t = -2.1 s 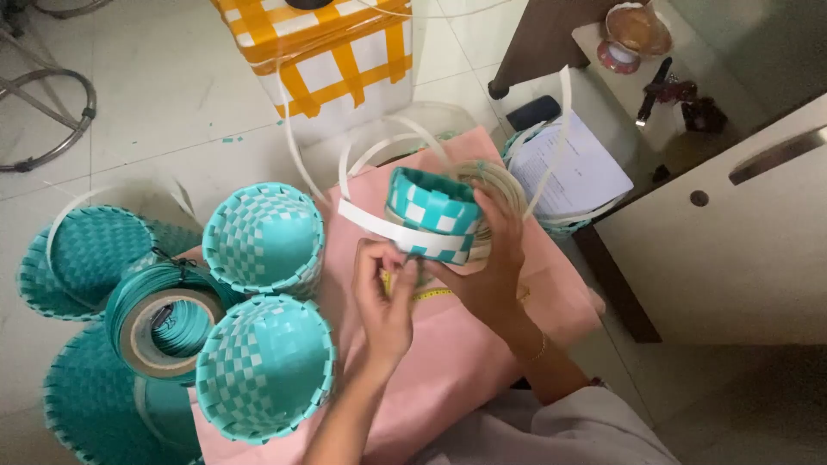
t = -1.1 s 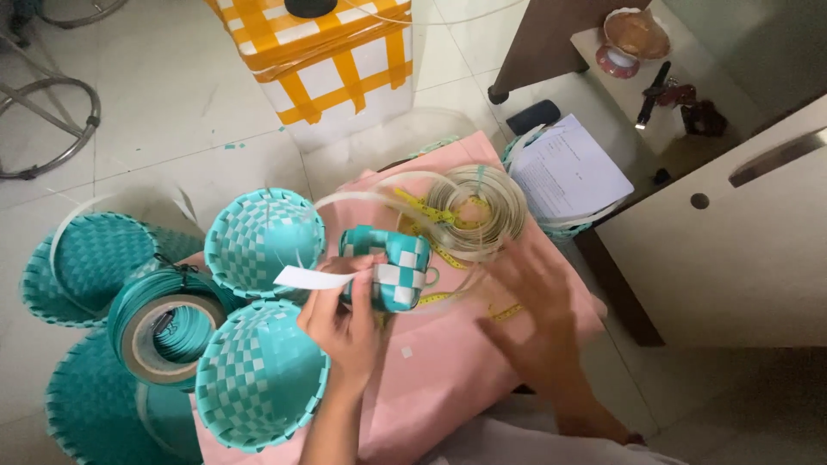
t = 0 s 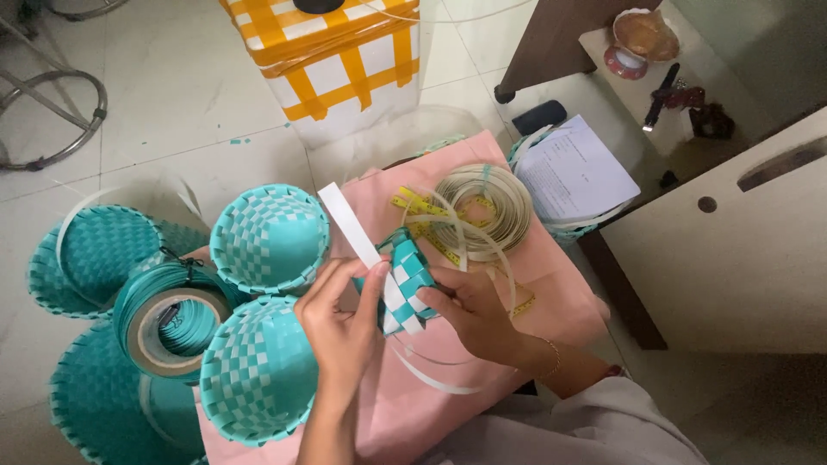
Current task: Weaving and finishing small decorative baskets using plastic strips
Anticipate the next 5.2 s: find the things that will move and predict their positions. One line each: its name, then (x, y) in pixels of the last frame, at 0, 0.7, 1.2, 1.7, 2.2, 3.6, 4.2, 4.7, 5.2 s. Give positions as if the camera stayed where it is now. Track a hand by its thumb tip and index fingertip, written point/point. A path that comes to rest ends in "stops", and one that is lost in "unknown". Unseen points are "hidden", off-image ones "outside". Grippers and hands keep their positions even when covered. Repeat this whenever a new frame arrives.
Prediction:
small teal and white woven basket: (403, 282) (423, 204) (400, 205) (391, 195) (399, 195) (384, 170) (384, 187) (373, 203) (379, 213)
white plastic weaving strip: (355, 232) (422, 200) (395, 244) (391, 254) (385, 288) (372, 152) (411, 154) (361, 234) (369, 244)
left hand: (384, 263)/(385, 266) (398, 265)/(360, 250) (393, 278)/(381, 263) (404, 281)/(386, 288) (422, 332)/(424, 326) (356, 294)/(323, 238) (372, 277)/(358, 244) (361, 259)/(343, 236) (374, 271)/(349, 256)
right hand: (416, 289)/(422, 312) (424, 238)/(422, 224) (424, 197)/(409, 178) (417, 195)/(400, 180) (422, 214)/(427, 169) (388, 229)/(379, 170) (422, 161)/(368, 154) (407, 221)/(401, 175) (419, 196)/(419, 160)

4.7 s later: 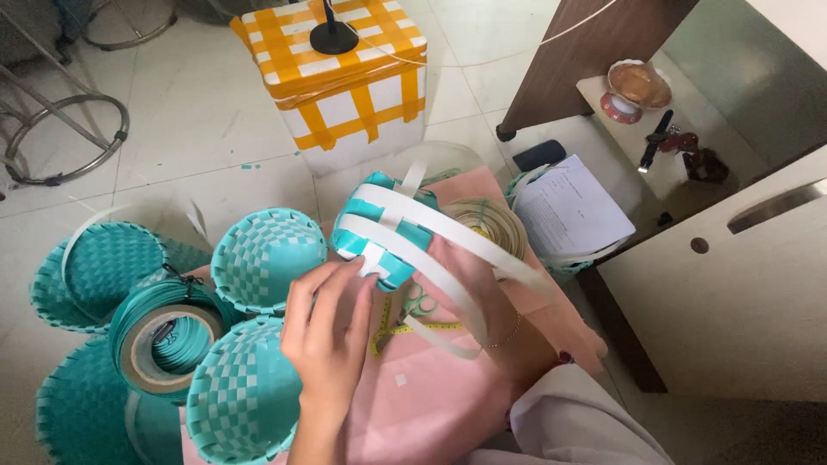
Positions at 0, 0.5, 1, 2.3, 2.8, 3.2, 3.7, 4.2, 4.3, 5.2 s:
small teal and white woven basket: (384, 232) (389, 242) (413, 224) (409, 206) (411, 204) (381, 203) (355, 218) (376, 199) (377, 199) (365, 216)
white plastic weaving strip: (373, 261) (380, 271) (397, 276) (430, 278) (425, 278) (429, 265) (329, 285) (375, 286) (380, 286) (222, 260)
left hand: (372, 284)/(358, 263) (384, 296)/(362, 281) (385, 314)/(386, 283) (425, 334)/(422, 334) (418, 338)/(416, 336) (412, 317)/(411, 305) (352, 325)/(350, 312) (379, 346)/(383, 333) (383, 344)/(387, 332) (335, 315)/(323, 307)
right hand: (415, 251)/(411, 209) (427, 228)/(428, 195) (436, 236)/(460, 189) (448, 171)/(427, 171) (440, 177)/(423, 171) (439, 180)/(424, 173) (437, 253)/(366, 192) (396, 222)/(385, 197) (399, 219)/(387, 194) (402, 238)/(377, 217)

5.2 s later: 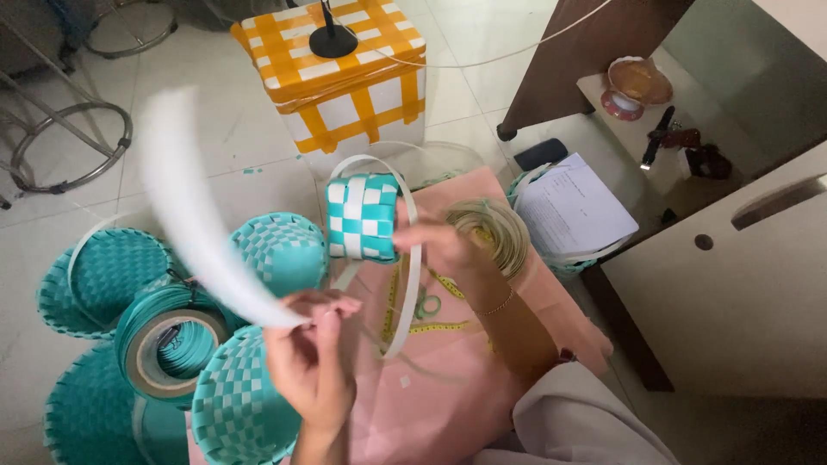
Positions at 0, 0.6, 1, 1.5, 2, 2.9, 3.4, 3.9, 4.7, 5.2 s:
small teal and white woven basket: (363, 218) (351, 239) (353, 260) (364, 247) (401, 214) (418, 197) (400, 215) (413, 202) (437, 174) (414, 199)
white plastic weaving strip: (220, 265) (273, 251) (287, 240) (284, 244) (386, 211) (394, 252) (376, 263) (377, 269) (394, 252) (380, 266)
left hand: (333, 318)/(320, 310) (335, 303)/(319, 300) (344, 301)/(322, 294) (357, 306)/(343, 297) (367, 287)/(349, 275) (385, 293)/(376, 281) (377, 288)/(366, 288) (387, 297)/(374, 286) (389, 300)/(383, 294) (384, 303)/(375, 302)
right hand: (400, 240)/(374, 219) (368, 279)/(368, 266) (371, 300)/(367, 284) (384, 275)/(376, 251) (406, 253)/(408, 226) (446, 207)/(439, 187) (417, 233)/(415, 211) (428, 220)/(425, 199) (452, 192)/(451, 166) (437, 224)/(436, 198)

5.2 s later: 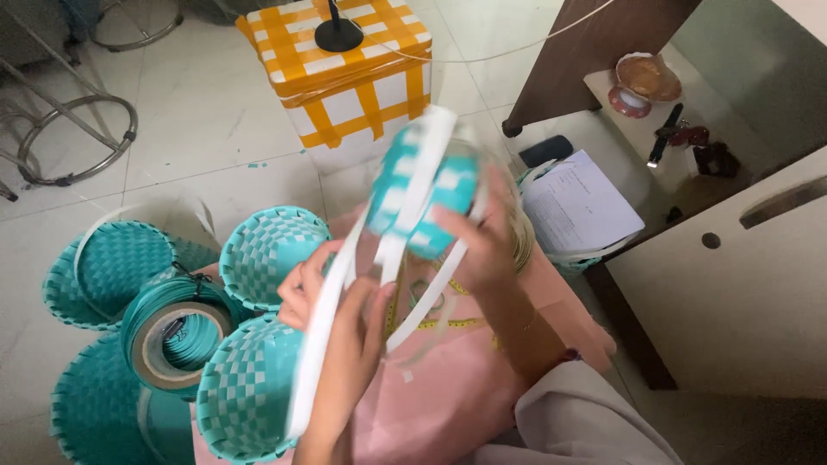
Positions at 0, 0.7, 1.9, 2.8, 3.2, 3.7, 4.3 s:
small teal and white woven basket: (423, 191) (409, 195) (420, 172) (356, 219) (357, 217) (357, 229) (348, 254)
white plastic weaving strip: (388, 258) (383, 258) (500, 251) (298, 285) (304, 277) (387, 261) (338, 265)
left hand: (392, 295)/(382, 294) (391, 283)/(374, 258) (376, 305)/(375, 263) (343, 267)/(330, 242) (345, 287)/(326, 246) (338, 293)/(321, 271) (341, 281)/(314, 266)
right hand: (445, 217)/(445, 191) (424, 226)/(422, 197) (459, 144)/(436, 144) (465, 239)/(374, 194) (435, 248)/(363, 203) (403, 277)/(353, 228) (471, 237)/(391, 251)

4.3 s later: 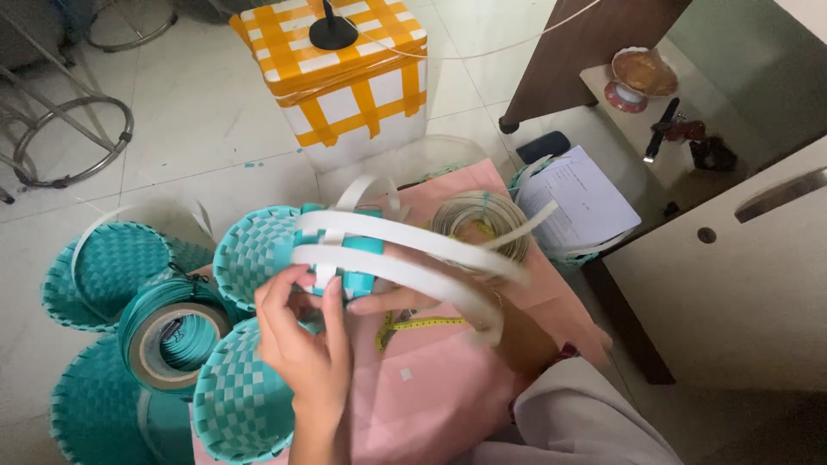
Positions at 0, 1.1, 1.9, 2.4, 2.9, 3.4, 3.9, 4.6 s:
small teal and white woven basket: (340, 253) (374, 233) (361, 237) (370, 243) (377, 248) (372, 249) (363, 245) (374, 232)
white plastic weaving strip: (328, 265) (372, 268) (351, 268) (360, 271) (371, 275) (358, 275) (352, 273) (358, 278)
left hand: (332, 281)/(303, 265) (377, 284)/(364, 263) (358, 282)/(335, 283) (360, 289)/(344, 280) (378, 294)/(348, 301) (352, 295)/(339, 276) (348, 296)/(334, 276) (370, 285)/(355, 294)
right hand: (464, 234)/(383, 249) (397, 219)/(375, 211) (389, 259)/(366, 235) (391, 249)/(370, 232) (401, 253)/(381, 239) (392, 258)/(376, 245) (386, 247)/(363, 229) (393, 255)/(377, 232)

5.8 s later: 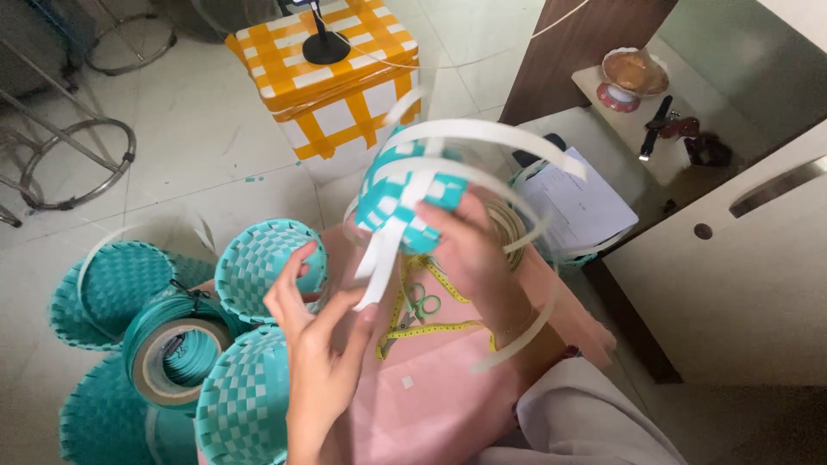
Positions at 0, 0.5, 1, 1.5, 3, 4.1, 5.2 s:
small teal and white woven basket: (410, 194) (407, 197) (402, 194) (360, 238) (369, 200) (403, 185) (361, 265)
white plastic weaving strip: (379, 267) (375, 274) (388, 277) (358, 293) (358, 288) (270, 320) (310, 268)
left hand: (377, 313)/(377, 296) (382, 312)/(372, 321) (390, 338)/(383, 337) (373, 311)/(359, 301) (365, 316)/(360, 329) (311, 383)/(324, 373) (341, 300)/(329, 295)
right hand: (427, 214)/(417, 190) (430, 203)/(412, 183) (432, 170)/(416, 166) (374, 238)/(354, 229) (379, 229)/(376, 220) (411, 185)/(402, 179) (356, 288)/(362, 282)

